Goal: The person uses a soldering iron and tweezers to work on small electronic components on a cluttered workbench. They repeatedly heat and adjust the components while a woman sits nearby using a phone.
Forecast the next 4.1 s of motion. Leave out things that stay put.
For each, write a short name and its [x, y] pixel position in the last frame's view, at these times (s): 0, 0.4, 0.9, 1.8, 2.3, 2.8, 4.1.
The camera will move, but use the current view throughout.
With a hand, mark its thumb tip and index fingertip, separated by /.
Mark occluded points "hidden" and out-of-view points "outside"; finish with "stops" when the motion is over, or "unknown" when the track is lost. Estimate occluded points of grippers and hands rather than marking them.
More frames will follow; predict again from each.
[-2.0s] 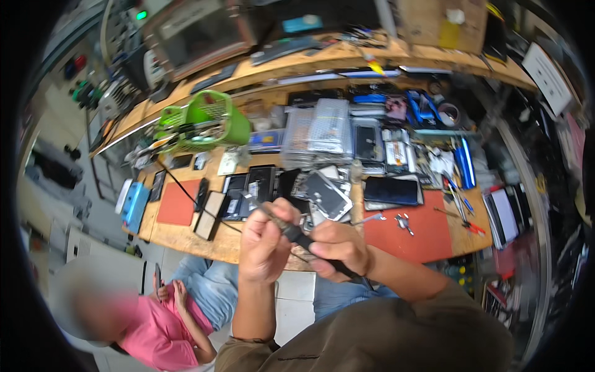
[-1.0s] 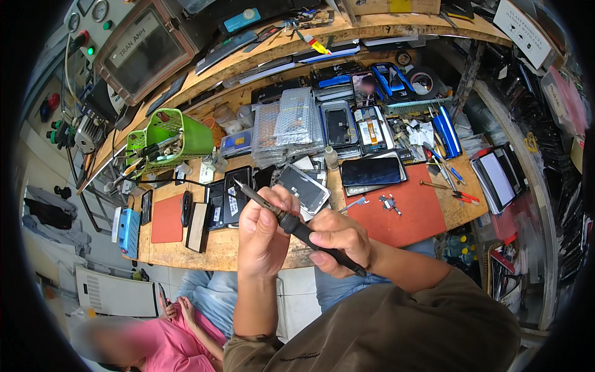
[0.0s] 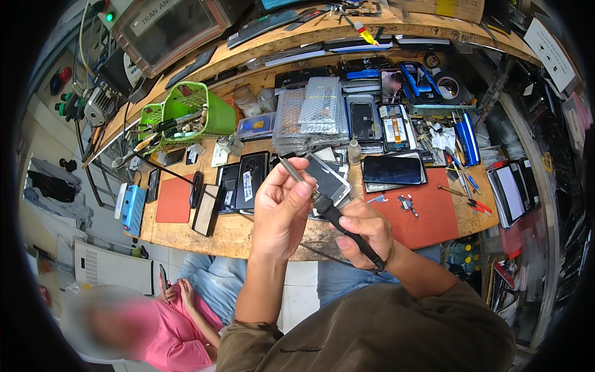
black soldering iron: [331, 213] [329, 219] [342, 221] [353, 222] [361, 226] [364, 220] [364, 219]
metal soldering tip sleeve: [294, 173] [270, 163] [257, 137] [239, 134] hidden hidden hidden
left hand: [300, 180]/[302, 159] [259, 161]/[267, 152] [247, 134]/[253, 130] [238, 139]/[242, 139] [136, 86]/[132, 93] [140, 87]/[136, 84] [153, 80]/[151, 79]
right hand: [335, 241]/[343, 221] [332, 242]/[340, 230] [341, 243]/[351, 231] [353, 243]/[363, 232] [365, 241]/[368, 234] [369, 232]/[369, 227] [370, 231]/[371, 223]

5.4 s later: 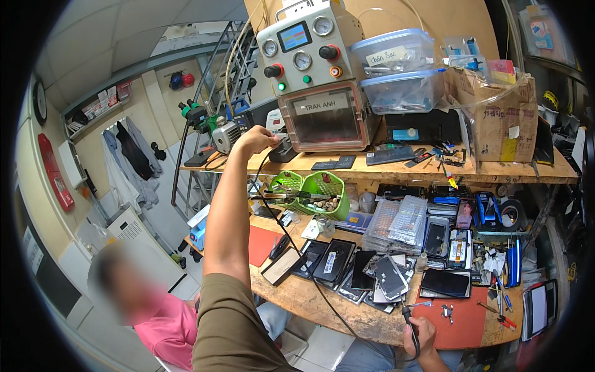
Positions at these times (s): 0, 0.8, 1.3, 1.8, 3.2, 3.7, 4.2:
black soldering iron: [407, 316] [409, 318] [407, 327] [407, 325] [384, 322] stops
metal soldering tip sleeve: hidden [386, 280] [386, 284] [373, 286] [374, 293] [369, 293] [375, 293]
left hand: [279, 139]/[275, 146] [382, 279]/[386, 277] [389, 289]/[389, 286] [379, 284]/[388, 283] [376, 293]/[378, 279] stops
right hand: [408, 327]/[412, 321] [404, 333]/[415, 323] [405, 339]/[412, 333] [401, 338]/[410, 332] [383, 337]/[382, 329] stops

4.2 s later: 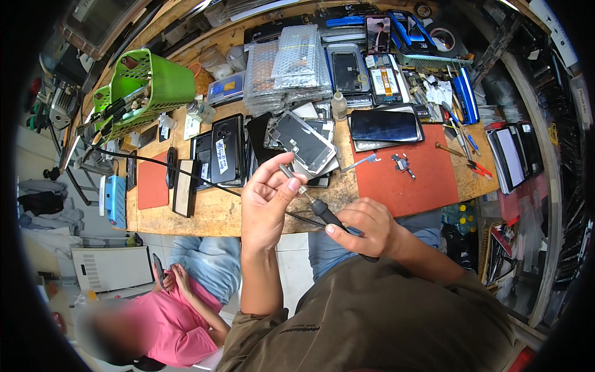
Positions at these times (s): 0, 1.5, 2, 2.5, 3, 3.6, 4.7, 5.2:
black soldering iron: [325, 214] [326, 214] [328, 211] [329, 211] [334, 213] [417, 176] [397, 161] [400, 181]
metal soldering tip sleeve: [293, 177] [301, 187] [303, 184] [305, 183] [310, 182] [416, 153] [400, 133] [422, 167]
left hand: [296, 180]/[289, 155] [306, 198]/[305, 157] [308, 192]/[307, 160] [309, 195]/[314, 160] [313, 195]/[318, 161] [48, 106]/[53, 103] [64, 217]/[55, 196] [300, 216]/[295, 201]
right hand: [335, 231]/[327, 230] [337, 233]/[331, 231] [338, 230]/[333, 228] [339, 231]/[335, 228] [342, 230]/[338, 229] [405, 197]/[405, 185] [405, 186]/[395, 161] [387, 197]/[387, 186]

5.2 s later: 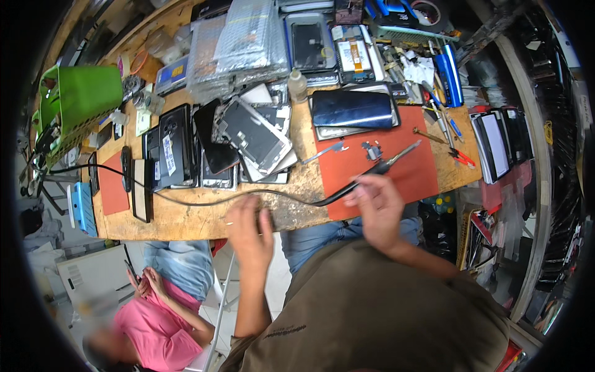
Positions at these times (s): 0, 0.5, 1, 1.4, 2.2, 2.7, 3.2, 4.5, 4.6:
black soldering iron: [372, 172] [306, 195] [301, 191] [302, 194] [288, 192] [286, 193] [289, 189] [297, 194] [297, 194]
metal soldering tip sleeve: [398, 156] [336, 177] [329, 184] [331, 187] [331, 181] [341, 181] [348, 184] hidden hidden
left hand: [261, 213]/[254, 197] [275, 221]/[275, 210] [265, 206]/[265, 195] [267, 208]/[265, 197] [264, 203]/[266, 193] [268, 190]/[271, 182] [258, 198]/[266, 188] [272, 212]/[271, 204] [272, 213]/[270, 205]
right hand: [358, 191]/[357, 178] [295, 224]/[294, 193] [290, 240]/[278, 204] [288, 250]/[276, 237] [290, 207]/[283, 192] [294, 201]/[289, 190] [299, 196]/[300, 195] [306, 210]/[303, 197] [309, 214]/[307, 201]

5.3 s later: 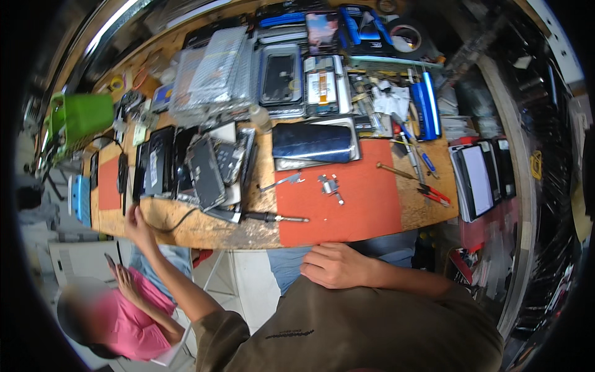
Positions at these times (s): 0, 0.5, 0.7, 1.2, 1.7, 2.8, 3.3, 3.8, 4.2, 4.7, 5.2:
small phone flex cable component: [330, 187] [330, 187] [330, 187] [330, 187] [340, 200] [379, 205] [372, 218] [320, 233] [236, 244] stops
metal tweezers: hidden hidden hidden [413, 160] [413, 160] [413, 160] [413, 160] [413, 160] [413, 160] [413, 159] [393, 134]
left hand: [137, 207]/[134, 204] [163, 150]/[156, 143] [147, 166]/[141, 160] [245, 247]/[244, 240] [315, 231]/[314, 218] [366, 203]/[357, 185] [367, 224]/[353, 183] [319, 241]/[315, 229] [234, 246]/[228, 243] stops
right hand: [311, 274]/[313, 272] [316, 276]/[319, 273] [325, 274]/[325, 270] [336, 200]/[340, 190] [355, 207]/[354, 201] [384, 219]/[393, 204] [373, 221]/[372, 211] [336, 231]/[332, 220] [418, 172]/[417, 167] [418, 173]/[425, 172] [402, 156]/[400, 142]

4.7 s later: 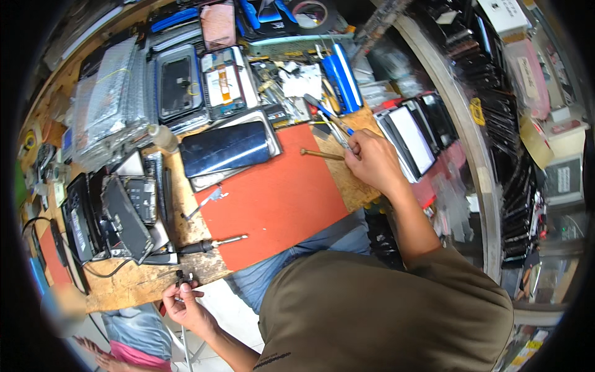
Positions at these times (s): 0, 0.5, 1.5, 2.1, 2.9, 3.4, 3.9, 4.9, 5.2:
small phone flex cable component: [184, 280] [186, 281] [196, 273] [197, 273] [197, 270] [182, 276] [168, 276] [169, 269] [173, 277]
small round flux jar: hidden hidden hidden hidden [54, 99] [256, 187] [246, 188] stops
metal tweezers: [338, 136] [311, 116] [162, 54] hidden hidden [232, 186] [254, 183] [290, 73] [304, 47]
left hand: [181, 284]/[176, 284] [182, 283]/[177, 285] [197, 273]/[193, 274] [199, 272]/[195, 273] [200, 268]/[195, 269] [182, 276]/[176, 277] [166, 277]/[164, 280] [170, 270]/[168, 272] [175, 281]/[174, 282]
right hand: [348, 149]/[354, 146] [327, 137]/[322, 122] [144, 76]/[154, 70] [47, 77]/[54, 62] [60, 109]/[46, 90] [258, 189]/[224, 154] [268, 186]/[259, 154] [295, 69]/[304, 67] [321, 30]/[325, 34]

